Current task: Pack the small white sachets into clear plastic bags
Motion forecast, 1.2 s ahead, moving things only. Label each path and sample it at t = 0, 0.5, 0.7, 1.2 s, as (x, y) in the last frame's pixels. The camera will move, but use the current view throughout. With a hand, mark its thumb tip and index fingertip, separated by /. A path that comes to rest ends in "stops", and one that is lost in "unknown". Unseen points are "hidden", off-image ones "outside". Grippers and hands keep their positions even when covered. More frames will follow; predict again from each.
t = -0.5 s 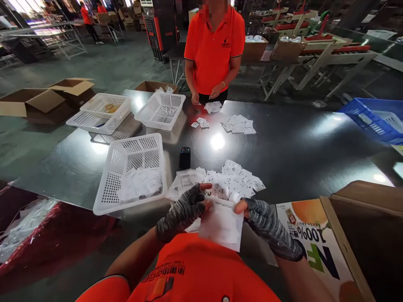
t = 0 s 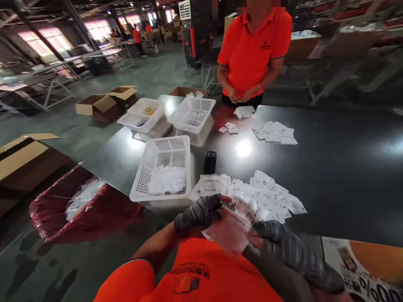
clear plastic bag: (228, 230) (167, 178) (170, 179) hidden
left hand: (225, 214)/(231, 202) (166, 180)/(160, 177) (164, 175)/(154, 169) (185, 185)/(184, 179)

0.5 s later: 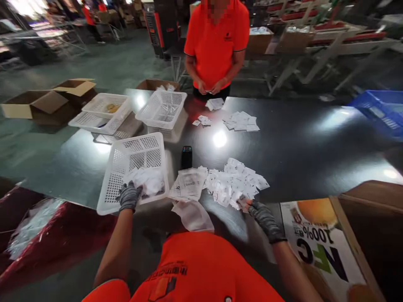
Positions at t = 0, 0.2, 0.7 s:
left hand: (142, 182)/(135, 180) (137, 178)/(126, 172) (161, 184)/(160, 178)
right hand: (243, 201)/(240, 203) (234, 200)/(238, 192) (224, 200)/(228, 183)

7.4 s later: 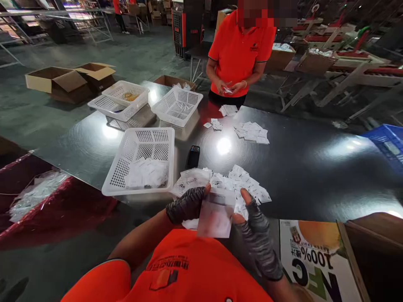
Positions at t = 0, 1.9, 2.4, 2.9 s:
clear plastic bag: (216, 214) hidden hidden (227, 227)
right hand: (230, 211)/(232, 190) outside outside (240, 218)/(232, 216)

